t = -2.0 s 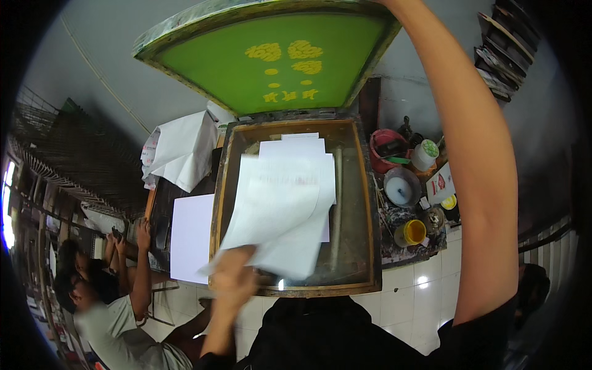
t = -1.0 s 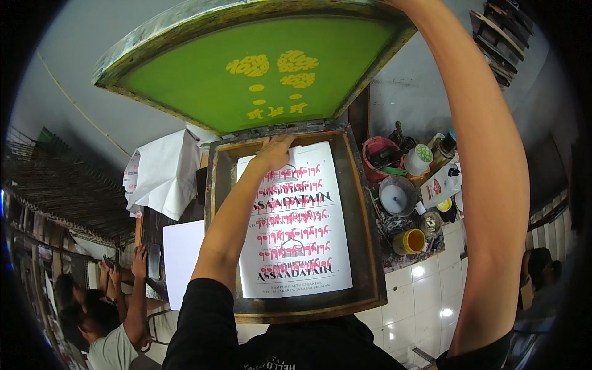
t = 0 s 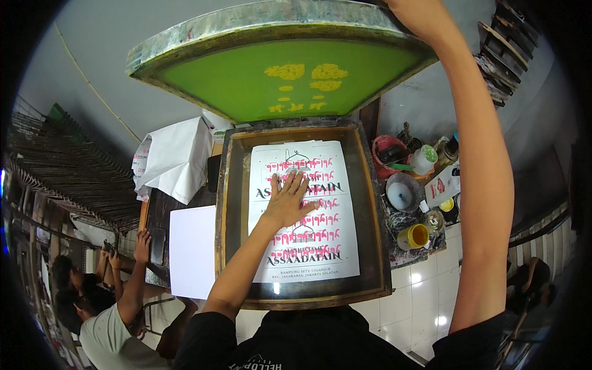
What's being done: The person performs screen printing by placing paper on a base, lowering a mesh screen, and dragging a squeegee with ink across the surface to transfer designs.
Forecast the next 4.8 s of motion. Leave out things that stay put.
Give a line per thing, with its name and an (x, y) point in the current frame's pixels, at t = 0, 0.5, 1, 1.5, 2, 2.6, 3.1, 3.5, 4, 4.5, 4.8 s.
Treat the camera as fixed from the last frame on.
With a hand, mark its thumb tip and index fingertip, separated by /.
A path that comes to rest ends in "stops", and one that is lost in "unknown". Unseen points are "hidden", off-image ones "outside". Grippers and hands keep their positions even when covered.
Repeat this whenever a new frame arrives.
green mesh printing screen: (287, 72) (299, 179) (297, 199) stops
wooden squeegee: hidden (303, 76) (303, 126) (303, 124) (305, 118) (304, 123) (300, 128) stops
sheet with pink and black lettering: (302, 211) (304, 269) hidden hidden hidden hidden hidden hidden hidden hidden hidden
left hand: (316, 206)/(307, 178) (255, 263)/(262, 247) (277, 295)/(289, 295) (278, 297)/(289, 296) (278, 297)/(289, 296) (277, 297)/(289, 298) (271, 297)/(282, 300) (271, 297)/(283, 303) (274, 297)/(285, 298) stops
right hand: outside (351, 99)/(347, 73) (302, 131)/(292, 119) (306, 129)/(304, 117) (312, 122)/(307, 112) (307, 128)/(303, 118) (305, 132)/(301, 123) (307, 134)/(303, 127) (305, 129)/(301, 119) stops

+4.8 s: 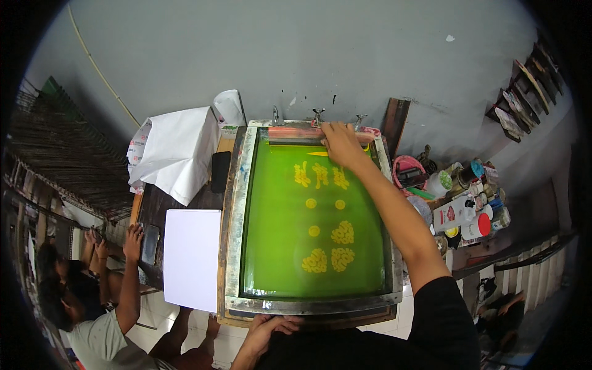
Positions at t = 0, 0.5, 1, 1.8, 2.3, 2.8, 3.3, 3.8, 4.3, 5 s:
green mesh printing screen: (314, 218) (314, 216) (314, 216) (315, 221) (314, 220) (313, 219) (313, 219) (313, 219) (313, 218) (323, 126)
wooden squeegee: (321, 136) (327, 132) (322, 132) (322, 235) (326, 263) (319, 278) (317, 228) (317, 145) (317, 133) (380, 109)
left hand: (284, 317)/(294, 318) (284, 318)/(295, 318) (283, 319)/(294, 316) (280, 314)/(291, 315) (279, 308)/(293, 305) (278, 307)/(292, 303) (274, 313)/(294, 315) (277, 319)/(293, 320) (272, 318)/(289, 319) (270, 252)/(282, 229)
right hand: (326, 142)/(326, 129) (328, 138)/(328, 127) (326, 138)/(327, 128) (331, 241)/(328, 230) (329, 275)/(336, 261) (322, 282)/(324, 274) (323, 228)/(322, 222) (320, 157)/(321, 140) (319, 136)/(326, 126) (438, 132)/(447, 105)

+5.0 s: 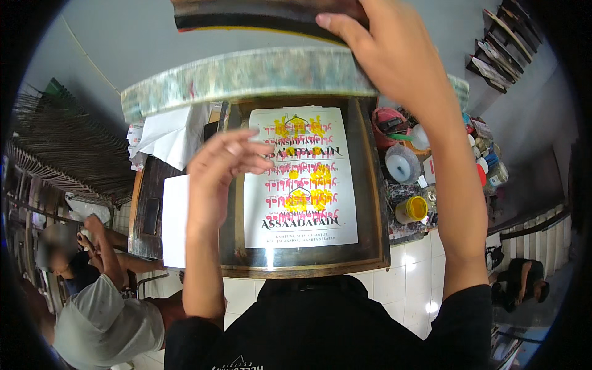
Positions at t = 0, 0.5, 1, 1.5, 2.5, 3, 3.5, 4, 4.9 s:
green mesh printing screen: (291, 74) (283, 35) (299, 35) (316, 41) hidden hidden (347, 28) (298, 37) (276, 33)
sheet with pink and black lettering: (300, 178) (289, 204) (282, 226) (276, 231) (275, 305) (308, 252) hidden hidden hidden
white paper sheet for yellow print: (298, 107) (298, 107) (298, 107) (298, 107) (298, 107) (298, 107) (298, 107) (298, 107) (301, 154)
left hand: (235, 157)/(252, 148) (257, 277)/(226, 273) (257, 286)/(259, 273) (257, 289)/(255, 271) (264, 340)/(263, 333) (307, 268)/(309, 263) (298, 286)/(303, 293) (288, 273)/(294, 270) (317, 186)/(306, 162)
right hand: (326, 14)/(342, 3) outside outside outside unknown

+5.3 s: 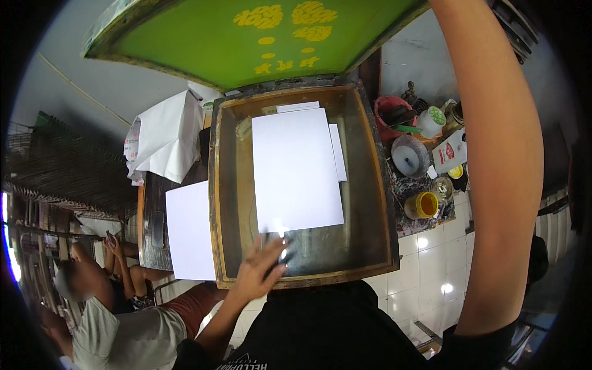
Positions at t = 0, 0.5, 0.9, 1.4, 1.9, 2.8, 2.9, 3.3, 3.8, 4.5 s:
green mesh printing screen: (259, 39) (259, 37) (263, 25) (263, 26) (266, 29) (296, 167) (297, 168) (299, 170) (298, 170) (231, 104)
wooden squeegee: hidden hidden hidden hidden hidden (294, 82) (294, 88) (287, 89) (293, 88) (238, 13)
left hand: (293, 266)/(293, 242) (290, 231)/(287, 227) (331, 146)/(317, 122) (335, 148)/(322, 123) (338, 116)/(320, 93) (285, 270)/(295, 280) (286, 270)/(294, 280) (285, 272)/(288, 278) (285, 273)/(288, 278) (169, 157)/(224, 153)
right hand: outside outside outside outside outside (303, 86)/(298, 77) (304, 90)/(299, 82) (296, 93)/(288, 83) (301, 92)/(297, 82) (309, 11)/outside

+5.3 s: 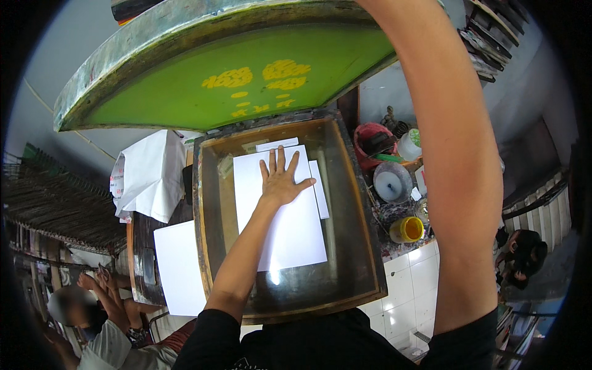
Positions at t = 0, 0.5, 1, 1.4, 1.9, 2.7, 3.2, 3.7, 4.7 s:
green mesh printing screen: (236, 79) (236, 81) (274, 204) (278, 208) stops
wooden squeegee: (131, 9) (124, 19) (226, 101) (269, 131) (277, 175) (288, 262) (290, 268) (276, 205) (265, 126)
right hand: outside outside (278, 101)/(286, 80) (276, 134)/(273, 124) (288, 180)/(281, 172) (297, 272)/(295, 254) (295, 270)/(293, 262) (283, 204)/(280, 198) (272, 131)/(271, 118)

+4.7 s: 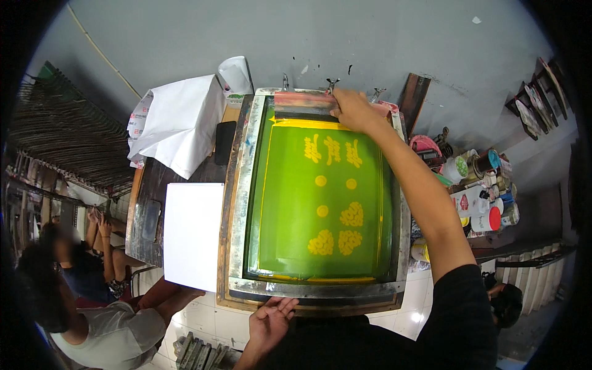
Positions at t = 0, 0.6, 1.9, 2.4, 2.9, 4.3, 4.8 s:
green mesh printing screen: (321, 197) (322, 156) (319, 40) (349, 43) (387, 33) hidden (371, 36)
wooden squeegee: (328, 105) (381, 173) hidden hidden hidden hidden hidden
white paper sheet for yellow print: hidden (332, 220) (332, 220) (269, 229) (160, 136) (172, 105) (172, 105)
left hand: (271, 309)/(280, 298) (226, 293)/(270, 279) (284, 193)/(243, 173) (230, 222)/(217, 214) (155, 159)/(153, 148) (220, 291)/(214, 262) (196, 275)/(199, 264)
right hand: (334, 112)/(337, 98) (457, 201)/(475, 182) unknown

